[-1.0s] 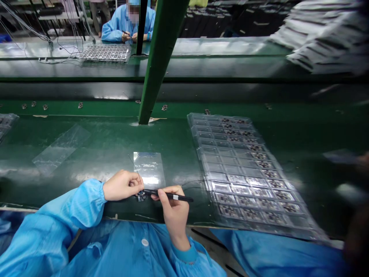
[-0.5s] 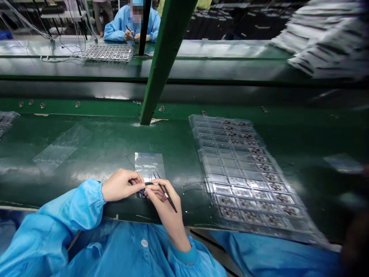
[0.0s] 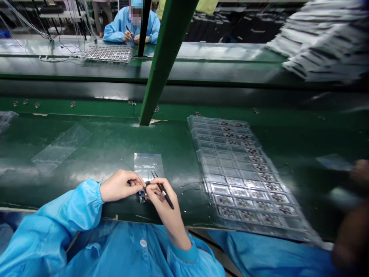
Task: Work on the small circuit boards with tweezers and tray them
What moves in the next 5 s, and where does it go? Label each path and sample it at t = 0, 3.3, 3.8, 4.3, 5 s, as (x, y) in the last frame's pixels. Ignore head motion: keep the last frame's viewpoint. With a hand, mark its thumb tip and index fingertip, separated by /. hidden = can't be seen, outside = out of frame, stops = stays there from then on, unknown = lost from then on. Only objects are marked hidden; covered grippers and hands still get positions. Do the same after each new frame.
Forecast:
black tweezers: (164, 192) hidden hidden (180, 193) (169, 194)
left hand: (142, 187)/(145, 188) (244, 125)/(241, 124) (236, 129)/(239, 126) (280, 122)/(278, 121) (149, 188)/(150, 184)

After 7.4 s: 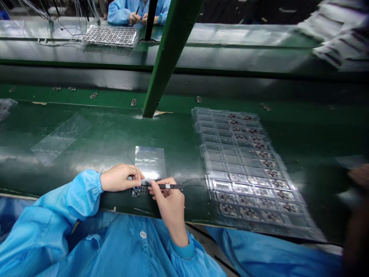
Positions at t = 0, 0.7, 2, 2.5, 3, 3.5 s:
right hand: (151, 180)/(155, 186) (152, 180)/(157, 186) (155, 182)/(160, 187) (155, 182)/(159, 187) (155, 182)/(159, 187) (154, 183)/(152, 179)

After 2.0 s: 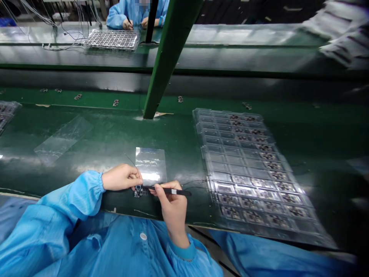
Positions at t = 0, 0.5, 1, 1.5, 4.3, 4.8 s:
left hand: (143, 182)/(141, 185) (144, 182)/(141, 185) (143, 185)/(141, 186) (144, 182)/(143, 184) (299, 203)/(309, 201) (327, 207)/(311, 205)
right hand: (155, 183)/(160, 188) (155, 183)/(160, 188) (155, 183)/(159, 188) (155, 184)/(152, 180) outside unknown

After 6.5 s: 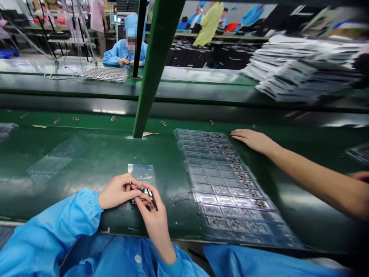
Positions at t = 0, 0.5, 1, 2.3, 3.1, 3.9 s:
black tweezers: (152, 199) (154, 199) (157, 203) (153, 201) (159, 203) (159, 203)
small circuit board with wire: (142, 192) (135, 199) (135, 199) (128, 205) (131, 206) (131, 206)
left hand: (140, 191)/(141, 189) (137, 191)/(137, 192) (136, 190)/(134, 193) (130, 197)/(127, 200) (135, 196)/(132, 199) (136, 198)/(132, 200)
right hand: (136, 196)/(141, 185) (139, 196)/(145, 186) (147, 196)/(147, 188) (141, 196)/(146, 203) (147, 197)/(152, 203) (146, 197)/(152, 202)

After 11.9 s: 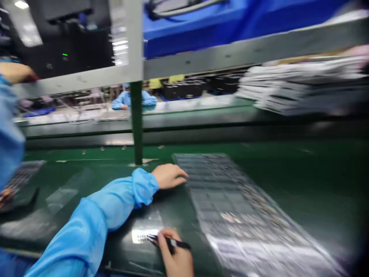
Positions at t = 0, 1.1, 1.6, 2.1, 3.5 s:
small circuit board with wire: hidden hidden hidden (146, 218) (140, 230)

